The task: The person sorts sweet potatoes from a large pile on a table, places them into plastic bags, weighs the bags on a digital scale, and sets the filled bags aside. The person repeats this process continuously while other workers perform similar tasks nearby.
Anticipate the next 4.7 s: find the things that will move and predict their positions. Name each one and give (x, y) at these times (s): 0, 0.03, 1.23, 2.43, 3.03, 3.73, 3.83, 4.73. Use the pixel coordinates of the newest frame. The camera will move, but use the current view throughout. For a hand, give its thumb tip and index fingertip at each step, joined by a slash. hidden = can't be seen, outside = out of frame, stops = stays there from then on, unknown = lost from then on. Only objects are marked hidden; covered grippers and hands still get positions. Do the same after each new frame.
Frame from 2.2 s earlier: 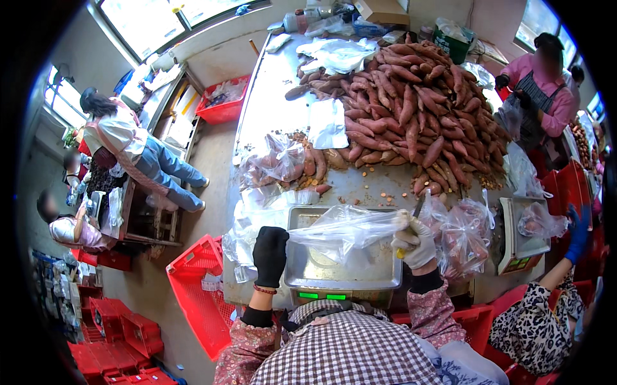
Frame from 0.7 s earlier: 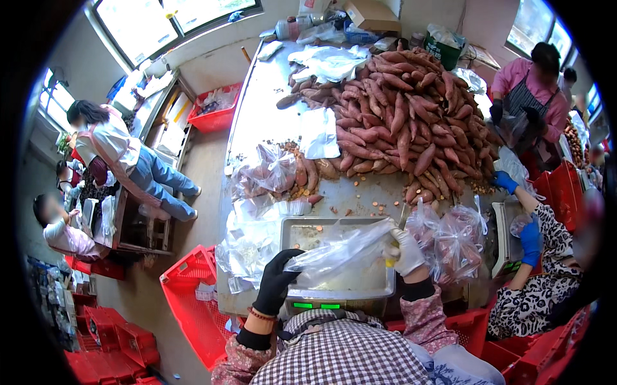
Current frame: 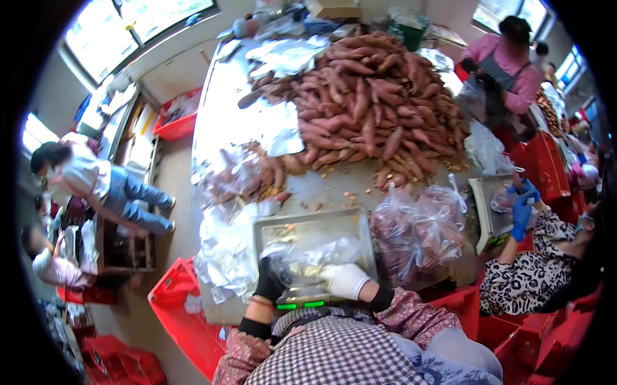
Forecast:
clear plastic bag: (310, 263) (315, 263) (320, 244) (335, 267) (335, 267) (335, 267) (335, 267) (320, 260)
small knife with yellow handle: hidden hidden hidden (334, 215) (322, 207) (317, 216) (310, 215) hidden
sweet potato: (326, 159) (326, 159) (332, 164) (301, 223) (311, 221) (278, 221) (277, 222) (313, 259)
left hand: (286, 263)/(287, 258) (286, 267)/(286, 262) (335, 269)/(326, 252) (310, 230)/(302, 221) (314, 229)/(308, 215) (262, 211)/(284, 199) (263, 212)/(283, 201) (326, 258)/(325, 252)
right hand: (323, 287)/(319, 279) (323, 286)/(319, 278) (345, 170)/(352, 164) (335, 212)/(326, 201) (329, 213)/(318, 197) (320, 219)/(313, 194) (317, 215)/(310, 194) (390, 145)/(392, 140)

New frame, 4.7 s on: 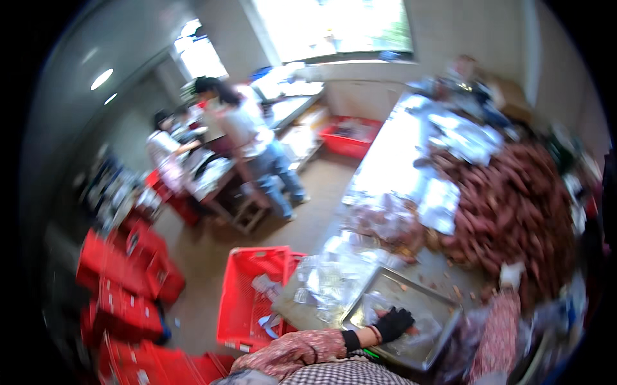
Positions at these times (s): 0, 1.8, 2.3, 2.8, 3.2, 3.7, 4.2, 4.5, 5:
clear plastic bag: (405, 325) (410, 327) (410, 327) (423, 320) (425, 311) (420, 311) (443, 312) stops
small knife with yellow handle: hidden (413, 299) (431, 306) (444, 312) (454, 321) (450, 314) (446, 305) (440, 294) (453, 288)
sweet potato: hidden (395, 290) (394, 291) (411, 328) stops
sweet potato: hidden hidden hidden hidden hidden (464, 278) (433, 289) (430, 299) (419, 281)
left hand: (401, 328)/(404, 323) (397, 297)/(403, 289) (395, 294)/(396, 284) (411, 332)/(408, 327) (385, 340)/(388, 323) (392, 330)/(398, 323) (438, 294)/(435, 291) (436, 311)/(430, 298) (416, 280)/(423, 275)
right hand: (501, 262)/(505, 259) (416, 300)/(419, 277) (444, 291)/(449, 280) (429, 318)/(430, 313) (448, 323)/(448, 320) (466, 282)/(474, 278) (435, 305)/(435, 303) (447, 299)/(445, 287) (452, 293)/(454, 283)

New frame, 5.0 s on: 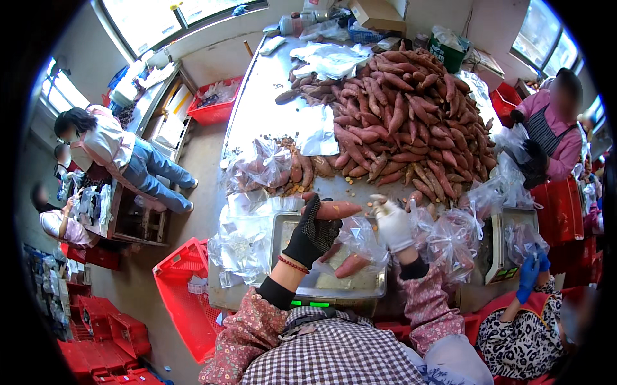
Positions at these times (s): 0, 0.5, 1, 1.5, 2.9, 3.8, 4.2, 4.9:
clear plastic bag: (358, 244) (358, 244) (338, 239) (346, 259) stops
small knife with yellow handle: (374, 205) (372, 204) hidden hidden hidden (383, 214) (362, 217) (360, 213)
sweet potato: (332, 210) (333, 214) (353, 246) (333, 245) hidden hidden hidden hidden
sweet potato: hidden hidden hidden hidden hidden (350, 221) (333, 214) (326, 219)
left hand: (327, 210)/(333, 203) (330, 217)/(333, 205) (359, 257)/(354, 247) (272, 263)/(253, 247) (312, 267)/(319, 250) (359, 229)/(353, 209) (317, 209)/(336, 209) (321, 215)/(333, 211)
right hand: (375, 210)/(373, 199) (375, 205)/(376, 196) (378, 246)/(384, 240) (374, 261)/(395, 229) (408, 194)/(422, 189) (371, 217)/(359, 221) (358, 220)/(357, 200) (345, 209)/(342, 205)

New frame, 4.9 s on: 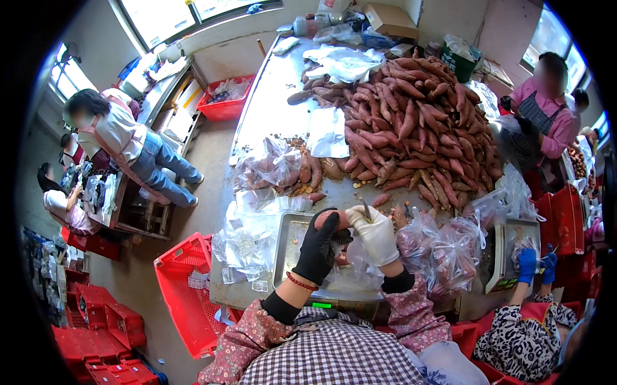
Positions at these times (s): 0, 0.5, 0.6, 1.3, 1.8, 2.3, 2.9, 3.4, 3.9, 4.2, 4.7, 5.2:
clear plastic bag: (352, 260) (352, 260) (352, 260) (352, 260) (352, 260) (335, 262) (293, 282) (311, 270) (363, 277) (345, 269) (328, 262) (335, 268)
small knife with yellow handle: (367, 216) (370, 216) (375, 213) (370, 215) (377, 214) (365, 252) (368, 269) (398, 258) (352, 279) (361, 259) (350, 257) (339, 255)
sweet potato: (334, 219) (335, 223) (338, 223) (333, 222) (338, 224) (301, 260) hidden hidden hidden hidden hidden hidden
left hand: (329, 215)/(341, 213) (337, 220)/(338, 214) (334, 219)/(341, 215) (335, 220)/(334, 212) (330, 224)/(332, 213) (288, 250)/(302, 236) (283, 278)/(246, 241) (276, 259)/(279, 233) (336, 294)/(349, 251) (326, 257)/(329, 246) (304, 284)/(310, 278) (315, 267)/(320, 255)
right hand: (353, 211)/(350, 207) (356, 212)/(352, 214) (360, 211)/(352, 213) (354, 218)/(351, 210) (360, 219)/(356, 216) (356, 252)/(356, 244) (343, 288)/(370, 258) (411, 246)/(395, 240) (329, 285)/(321, 281) (364, 249)/(358, 248) (341, 243)/(352, 213) (324, 264)/(325, 241)

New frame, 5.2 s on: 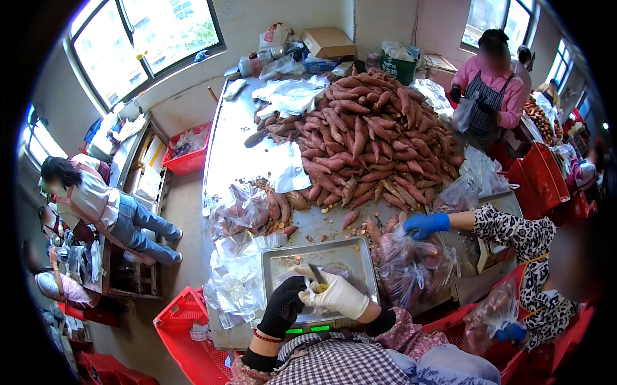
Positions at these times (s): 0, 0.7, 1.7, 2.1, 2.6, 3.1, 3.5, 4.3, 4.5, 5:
clear plastic bag: (316, 292) (306, 292) (401, 272) (401, 272) hidden hidden hidden hidden hidden hidden
small knife with yellow handle: (319, 279) hidden (338, 257) (344, 250) hidden hidden hidden (335, 257) stops
clear plastic bag: hidden hidden (253, 248) (293, 264) (304, 272) (324, 303) (347, 268) (302, 272) (305, 271) (316, 273)
left hand: (301, 295)/(303, 283) (284, 293)/(275, 280) (255, 279)/(253, 273) (274, 299)/(270, 300) (282, 302)/(255, 282) (276, 274)/(278, 263) (283, 254)/(296, 257) (248, 274)/(238, 263) (285, 280)/(278, 268) (313, 291)/(303, 277)
right hand: (307, 290)/(304, 270) (330, 282)/(331, 278) (328, 263)/(325, 265) (329, 261)/(327, 264) (311, 272)/(310, 272) (333, 276)/(333, 272) (378, 276)/(377, 269) (320, 265)/(319, 265) (319, 268)/(318, 265) (317, 271)/(315, 271)

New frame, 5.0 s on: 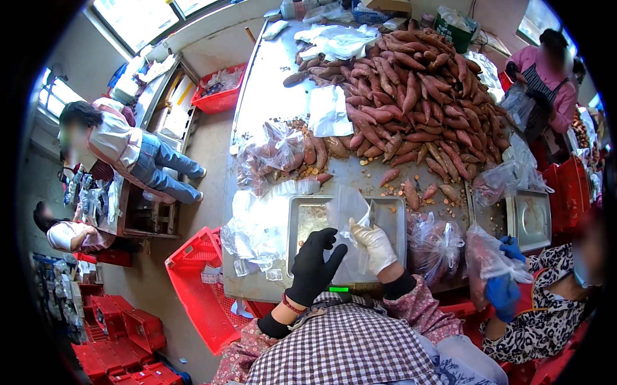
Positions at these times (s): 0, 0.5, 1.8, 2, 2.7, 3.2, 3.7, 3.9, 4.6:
small knife with yellow handle: (371, 219) (369, 224) (376, 222) (419, 209) (411, 209) (416, 208) (434, 185) (388, 177) hidden
clear plastic bag: (348, 229) (342, 238) (346, 235) (343, 234) (358, 235) (348, 241) (388, 224) (385, 234) (344, 246)
left hand: (344, 249)/(335, 232) (333, 244)/(333, 240) (320, 234)/(318, 234) (279, 234)/(276, 232) (318, 266)/(316, 254) (304, 250)/(305, 235) (316, 255)/(307, 238) (376, 246)/(360, 213) (324, 246)/(321, 245)
right hand: (350, 227)/(347, 226) (351, 235)/(349, 237) (368, 227)/(364, 229) (410, 214)/(405, 217) (397, 215)/(393, 216) (405, 217)/(397, 221) (415, 186)/(418, 185) (382, 187)/(381, 187) (421, 86)/(421, 83)

